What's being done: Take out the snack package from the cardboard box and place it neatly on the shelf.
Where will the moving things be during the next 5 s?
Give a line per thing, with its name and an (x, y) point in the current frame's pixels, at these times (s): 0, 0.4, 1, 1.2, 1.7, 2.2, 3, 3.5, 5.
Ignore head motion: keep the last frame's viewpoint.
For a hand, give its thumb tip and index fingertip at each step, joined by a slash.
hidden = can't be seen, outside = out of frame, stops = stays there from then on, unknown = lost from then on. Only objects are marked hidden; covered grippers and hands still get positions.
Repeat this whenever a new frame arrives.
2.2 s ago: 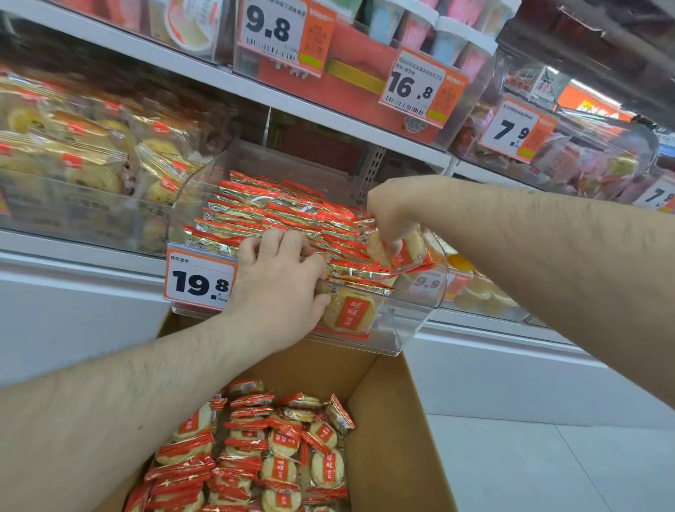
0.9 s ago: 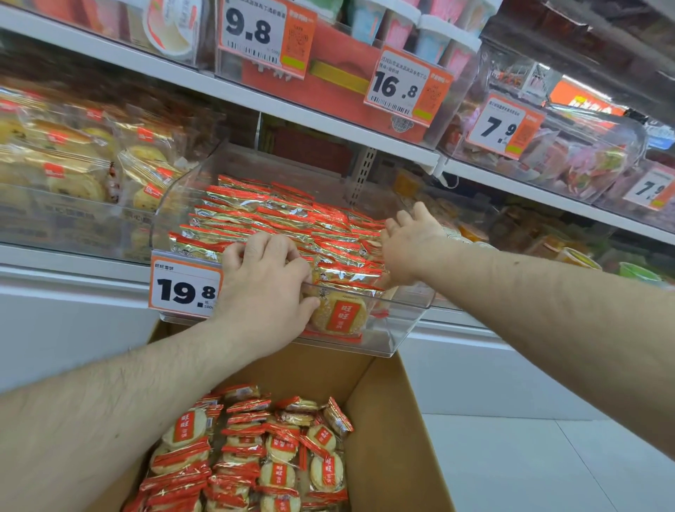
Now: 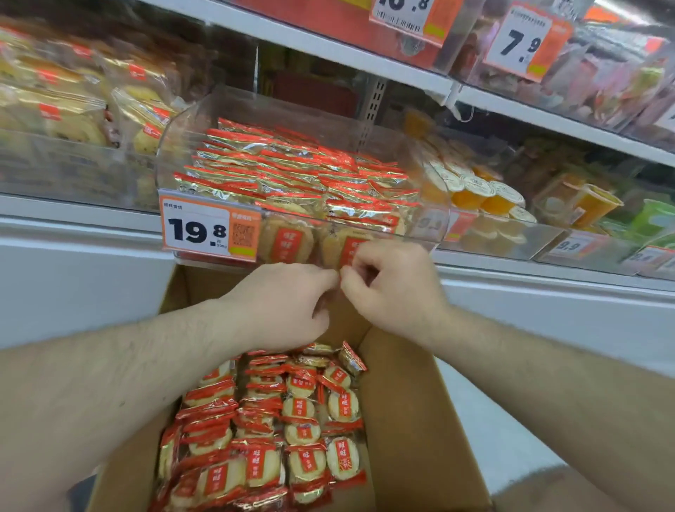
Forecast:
second bunch of red-and-gold rice cracker packs: hidden hidden hidden hidden (255, 354) (246, 356) (330, 332) (337, 309) (403, 186)
left hand: (328, 306)/(333, 300) (277, 344)/(284, 340) (245, 358)/(251, 356) (242, 363)/(245, 365) (262, 354)/(264, 320) (238, 363)/(260, 323) (290, 364)/(321, 304) (339, 330)/(343, 262) (355, 228)/(377, 195)
right hand: (348, 267)/(365, 283) (305, 344)/(317, 359) (274, 378)/(279, 393) (282, 386)/(280, 395) (283, 350)/(277, 374) (306, 364)/(309, 359) (357, 364)/(366, 363) (346, 336)/(371, 334) (402, 155)/(397, 154)

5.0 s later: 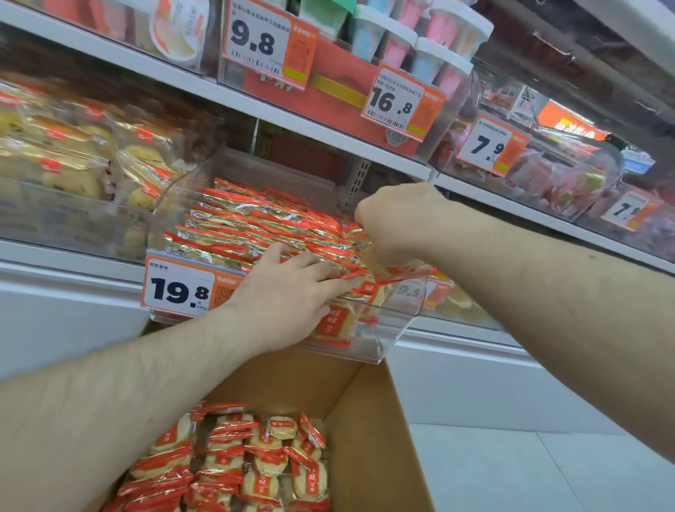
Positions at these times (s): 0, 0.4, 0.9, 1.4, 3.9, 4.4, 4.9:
second bunch of red-and-gold rice cracker packs: (384, 263) (379, 262) (380, 265) (380, 275) (373, 312) stops
left hand: (337, 299)/(360, 269) (338, 299)/(358, 270) (314, 308)/(319, 279) (326, 307)/(316, 274) (240, 427)/(251, 407) unknown
right hand: (385, 236)/(380, 234) (372, 257)/(363, 232) (373, 272)/(365, 247) (369, 281)/(364, 253) (283, 438)/(287, 438) outside (243, 471)/(237, 465)

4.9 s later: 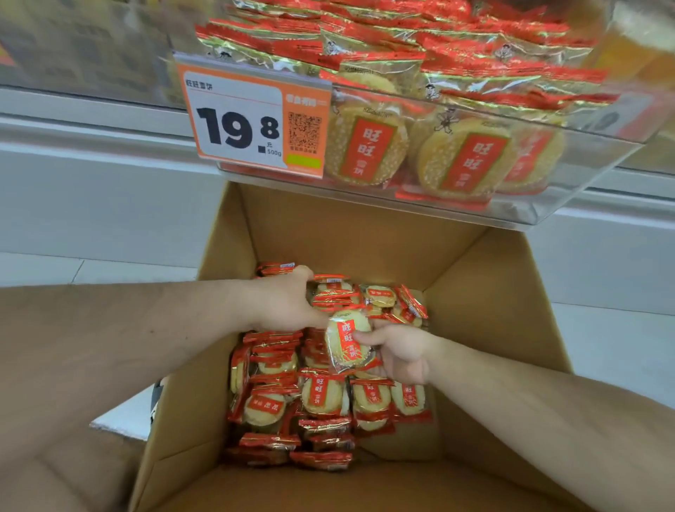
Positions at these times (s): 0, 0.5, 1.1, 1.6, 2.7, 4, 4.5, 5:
third bunch of red-and-gold rice cracker packs: (349, 338) (324, 313) (325, 304) (414, 274) outside (543, 103) (539, 116) (541, 144)
left hand: (331, 321)/(311, 276) (324, 312)/(325, 275) (323, 307)/(343, 271) (375, 292)/(411, 242) (610, 132)/(646, 38) (491, 135)/(513, 105) (500, 134)/(533, 91) (454, 160)/(483, 117)
right hand: (346, 337)/(340, 330) (400, 307)/(412, 305) (428, 320)/(420, 310) (480, 319)/(480, 323) (673, 211)/outside (575, 71)/(555, 43) (542, 122)/(527, 80) (592, 168)/(593, 103)

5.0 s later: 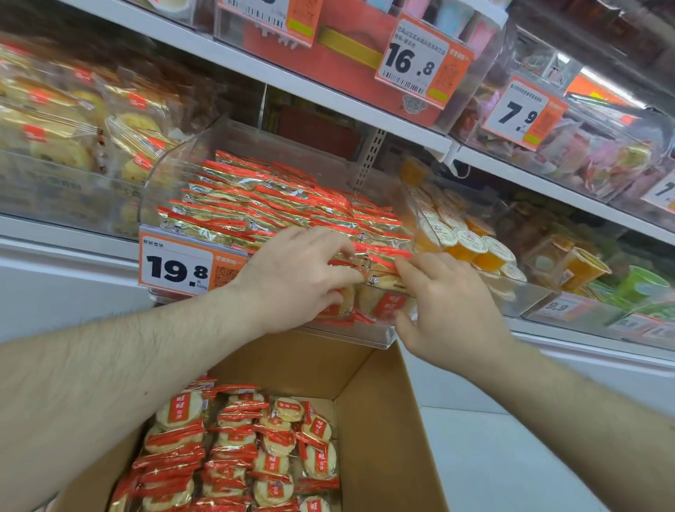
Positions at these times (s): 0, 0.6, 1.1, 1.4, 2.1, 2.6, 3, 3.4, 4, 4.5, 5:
third bunch of red-and-gold rice cracker packs: (384, 292) (370, 298) (369, 301) (378, 299) (384, 295) stops
left hand: (331, 299)/(347, 275) (335, 290)/(338, 275) (339, 285)/(338, 273) (353, 273)/(352, 263) (329, 272)/(323, 213) (347, 228)/(327, 197) (341, 214)/(312, 185) (306, 192)/(278, 164) (320, 214)/(294, 189) (326, 207)/(302, 176) (254, 353)/(260, 346)
right hand: (404, 313)/(404, 275) (359, 313)/(377, 289) (376, 294)/(396, 306) (397, 282)/(393, 285) (323, 278)/(339, 230) (332, 202)/(352, 183) (320, 184)/(346, 188) (304, 184)/(323, 174) (322, 208)/(336, 196) (324, 204)/(340, 191) (271, 353)/(276, 361)

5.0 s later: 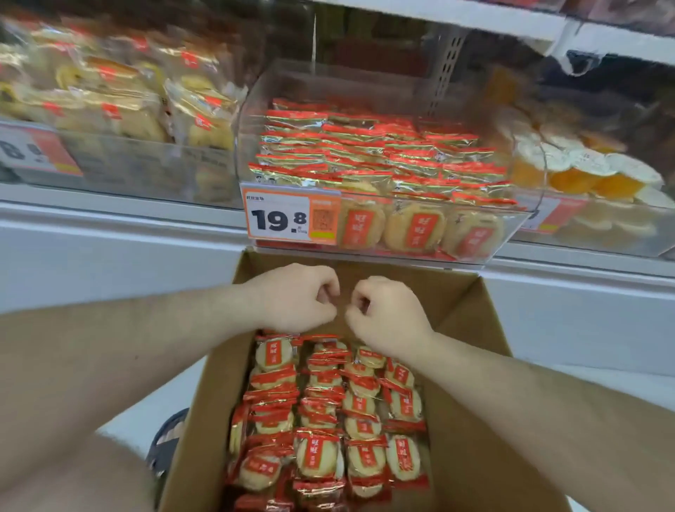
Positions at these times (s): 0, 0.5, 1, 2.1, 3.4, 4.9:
fourth bunch of red-and-gold rice cracker packs: (274, 353) (277, 351) (285, 316) (320, 308) (319, 50) (303, 65)
left hand: (334, 306)/(340, 299) (299, 303)/(302, 295) (291, 321)/(292, 268) (292, 308)/(312, 267) (248, 131)/(247, 78) (316, 218)/(323, 216)
right hand: (350, 305)/(356, 313) (262, 356)/(284, 366) (279, 333)/(273, 333) (352, 340)/(351, 338) (318, 49)/(335, 58) (340, 182)/(334, 188)

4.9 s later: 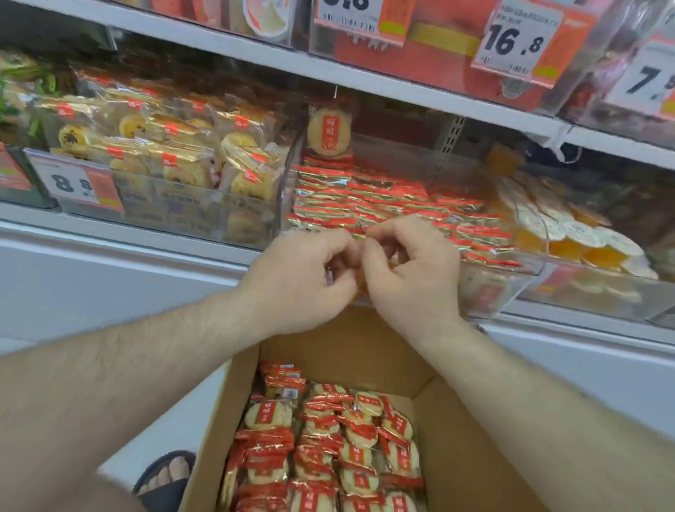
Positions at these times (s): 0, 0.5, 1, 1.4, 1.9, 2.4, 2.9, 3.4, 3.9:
fifth bunch of red-and-gold rice cracker packs: hidden hidden hidden (284, 368) (279, 345) (281, 347) (330, 353) (366, 282) (364, 150)
left hand: (351, 269)/(358, 267) (297, 352)/(307, 346) (297, 361)/(305, 357) (297, 361)/(298, 312) (267, 342)/(295, 304) (270, 357)/(296, 309) (301, 372)/(339, 298) (359, 295)/(364, 213) (304, 188)/(294, 150)
right hand: (374, 238)/(368, 243) (287, 416)/(292, 417) (282, 420)/(289, 423) (288, 394)/(286, 379) (278, 406)/(291, 408) (305, 429)/(313, 416) (333, 378)/(345, 347) (356, 299)/(363, 286) (359, 152)/(368, 162)

